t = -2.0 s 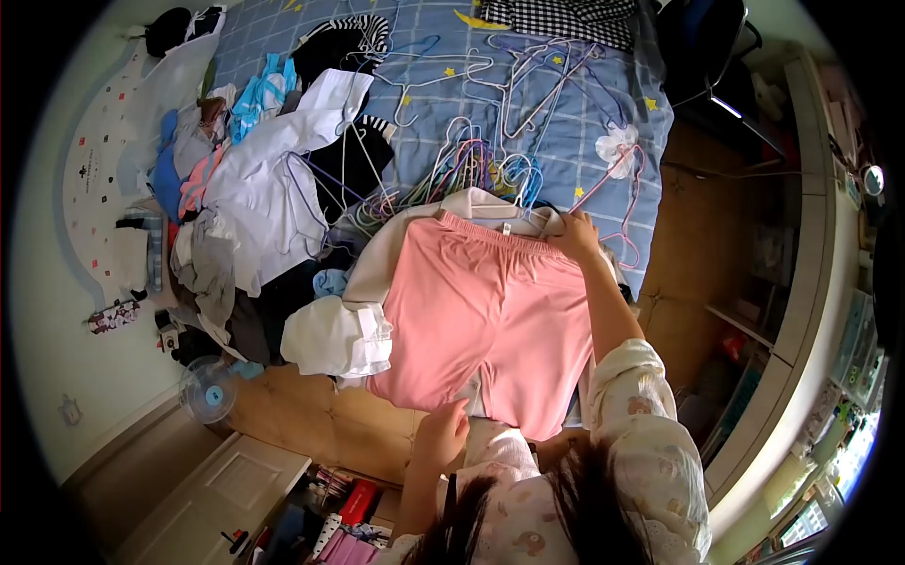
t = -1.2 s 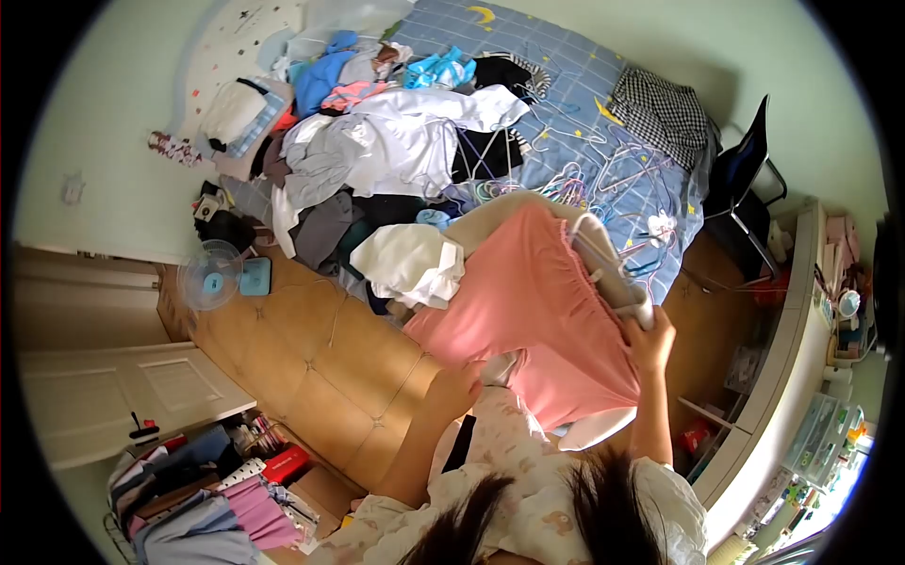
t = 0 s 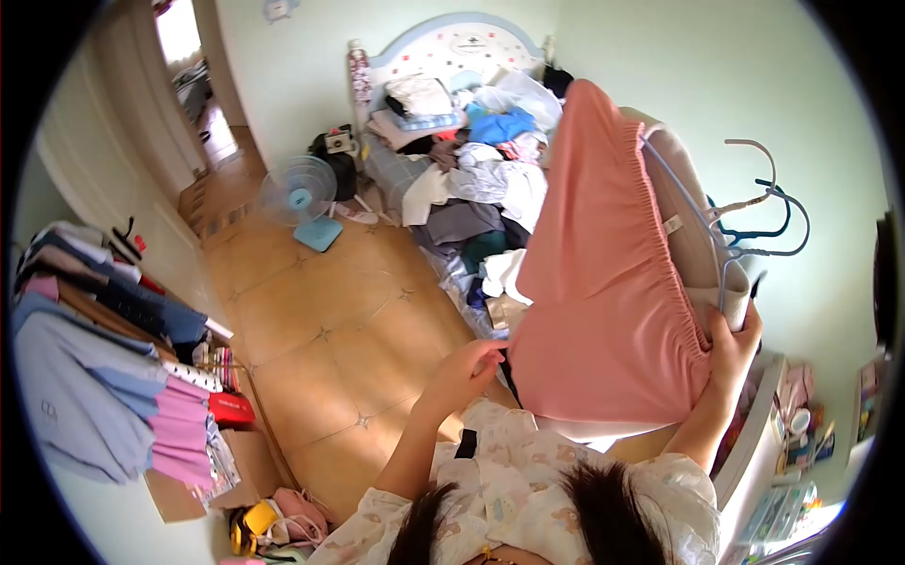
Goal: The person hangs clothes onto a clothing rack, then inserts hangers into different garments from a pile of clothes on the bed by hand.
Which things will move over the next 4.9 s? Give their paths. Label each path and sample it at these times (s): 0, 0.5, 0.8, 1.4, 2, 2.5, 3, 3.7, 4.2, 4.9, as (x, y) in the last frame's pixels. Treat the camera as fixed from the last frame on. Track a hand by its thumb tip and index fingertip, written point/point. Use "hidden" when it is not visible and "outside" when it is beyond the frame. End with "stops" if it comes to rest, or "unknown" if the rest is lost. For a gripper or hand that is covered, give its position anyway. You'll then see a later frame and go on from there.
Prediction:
pink pants on a hanger: (611, 282) (292, 320) (261, 443) (275, 534) (175, 556) (173, 535) (168, 547) (144, 529) (135, 489) (139, 499)
beige coat on a white hanger: (686, 226) (296, 239) (224, 402) (210, 481) (132, 501) (97, 465) (90, 477) (90, 478) (73, 442) (70, 423)
denim vest on a blue hanger: (409, 279) (204, 227) (185, 409) (189, 479) (127, 451) (61, 398) (66, 403) hidden hidden hidden
left hand: (492, 365)/(504, 346) (371, 350)/(348, 319) (283, 357)/(271, 358) (186, 514)/(197, 503) (116, 527)/(121, 520) (91, 508)/(92, 501) unknown
right hand: (713, 309)/(722, 290) (422, 272)/(415, 257) (308, 364)/(299, 344) (184, 465)/(198, 469) (76, 439)/(74, 432) unknown

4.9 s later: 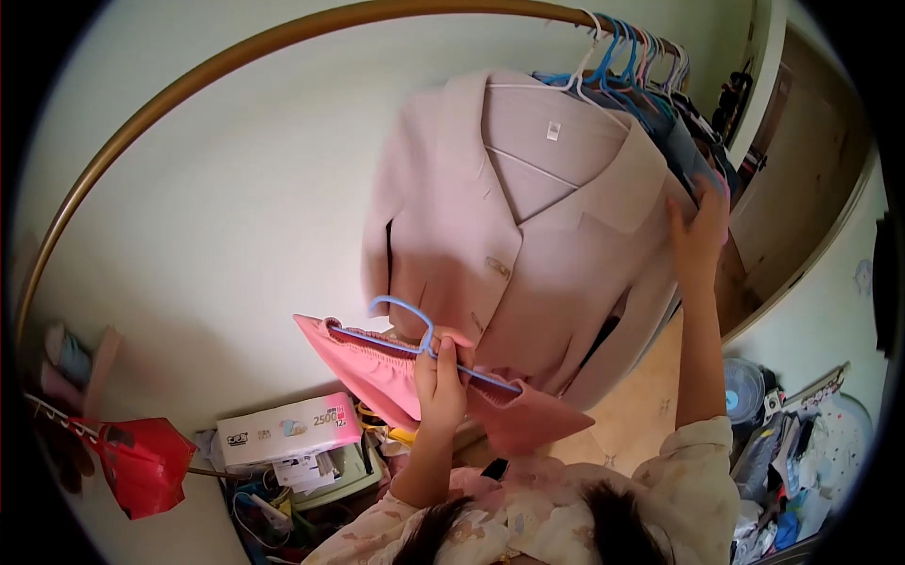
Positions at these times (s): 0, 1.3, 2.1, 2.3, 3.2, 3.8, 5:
pink pants on a hanger: (452, 395) (494, 243) (461, 229) stops
beige coat on a white hanger: (516, 247) (636, 324) stops
left hand: (446, 337)/(467, 344) (470, 396)/(483, 370) (597, 504)/(616, 497) (659, 532)/(672, 529) unknown
right hand: (676, 194)/(690, 179) (646, 169)/(622, 133) (717, 321)/(732, 283) (764, 456)/(776, 438) unknown

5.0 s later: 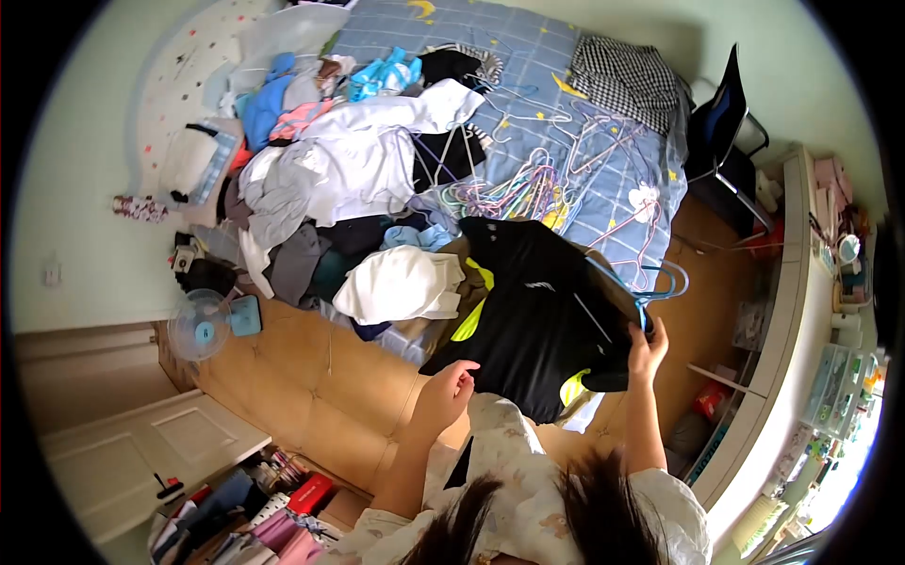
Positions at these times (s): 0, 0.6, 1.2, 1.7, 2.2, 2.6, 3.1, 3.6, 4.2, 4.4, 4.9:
black and neon T-shirt on a hanger: (530, 318) (525, 480) (282, 552) outside outside outside outside outside outside outside outside
brown leather jacket on a blue hanger: (601, 290) (635, 465) outside outside outside outside outside outside outside outside outside
left hand: (471, 381)/(475, 368) (376, 518)/(379, 508) outside outside outside outside outside outside outside outside outside
right hand: (634, 323)/(639, 329) outside outside outside outside outside outside unknown

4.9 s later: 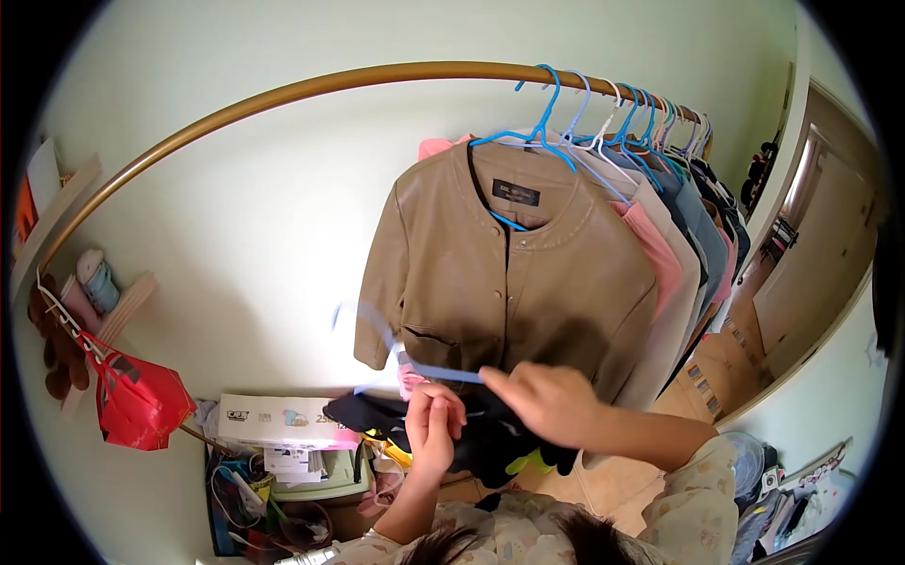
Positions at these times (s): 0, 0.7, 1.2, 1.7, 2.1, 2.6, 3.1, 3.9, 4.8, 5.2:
black and neon T-shirt on a hanger: (467, 431) (484, 313) (531, 312) hidden hidden hidden hidden hidden hidden hidden
left hand: (442, 396)/(452, 400) (453, 423)/(456, 427) (603, 459)/(604, 463) unknown
right hand: (517, 398)/(493, 376) (591, 228)/(582, 192) (728, 492)/(730, 483) unknown

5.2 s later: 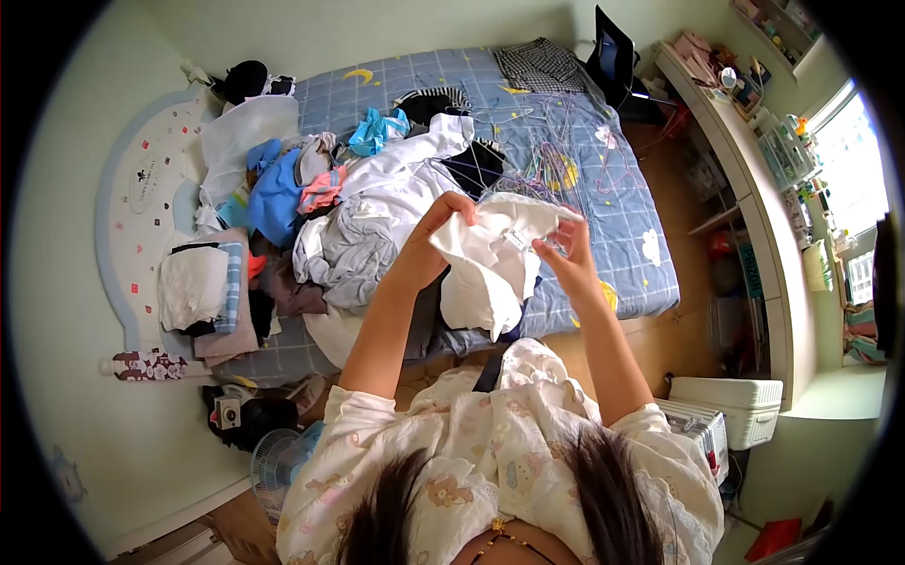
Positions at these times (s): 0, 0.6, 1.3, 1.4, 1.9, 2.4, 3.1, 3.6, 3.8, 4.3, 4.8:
white collared shirt: (495, 261) (518, 275) (520, 270) (521, 270) (485, 274) (522, 225) (565, 128) (497, 213) (489, 212) (482, 213) (476, 230)
dark purple hanger: hidden hidden hidden hidden hidden hidden hidden hidden (560, 193) (573, 199) (606, 212)
left hand: (468, 224)/(471, 221) (476, 288)/(481, 271) (417, 229)/(424, 204) (407, 228)/(410, 206) (400, 208)/(408, 199) (386, 176)/(392, 163) (274, 36)/(263, 27) (466, 200)/(457, 200) (457, 210)/(450, 210) (448, 214)/(441, 214) (434, 209)/(429, 209)
right hand: (532, 244)/(554, 211) (580, 208)/(562, 208) (650, 219)/(642, 204) (642, 228)/(636, 210) (599, 268)/(598, 257) (687, 179)/(676, 159) (678, 98)/(655, 98) (569, 229)/(578, 220) (568, 227)/(586, 209) (590, 225)/(602, 207) (627, 249)/(638, 237)

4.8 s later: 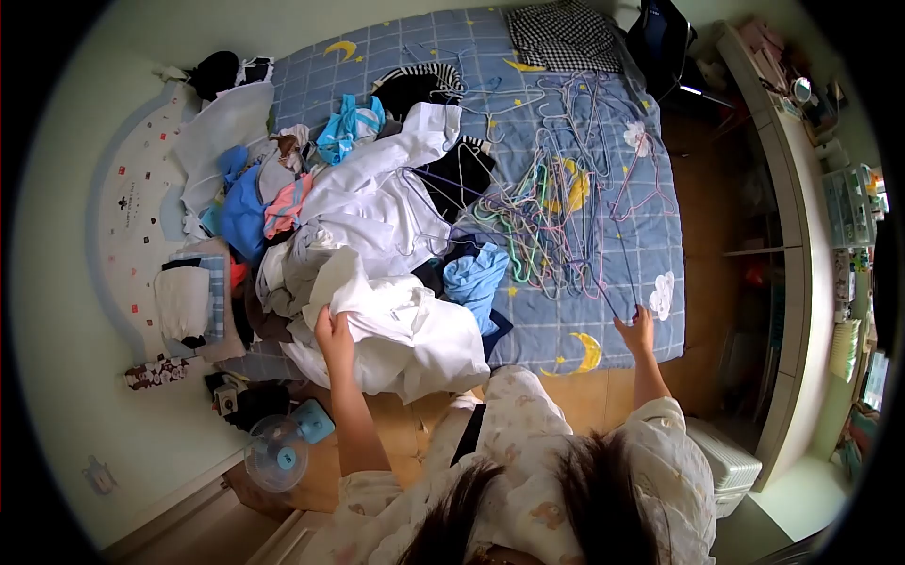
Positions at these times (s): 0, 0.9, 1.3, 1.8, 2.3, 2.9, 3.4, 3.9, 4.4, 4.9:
white collared shirt: (393, 332) (309, 450) (287, 513) outside (330, 546) outside outside outside outside outside
dark purple hanger: (605, 266) (404, 473) (346, 476) outside (290, 535) (259, 553) (251, 560) outside outside outside
left hand: (341, 311)/(341, 305) (237, 412)/(223, 400) (330, 529)/(319, 519) outside (240, 524)/(230, 528) (223, 543)/(215, 544) (223, 547)/(217, 545) outside outside/(206, 557) outside
right hand: (617, 321)/(637, 307) (500, 535)/(470, 502) (416, 533)/(389, 500) (426, 537)/(431, 514) (491, 531)/(490, 526) outside unknown

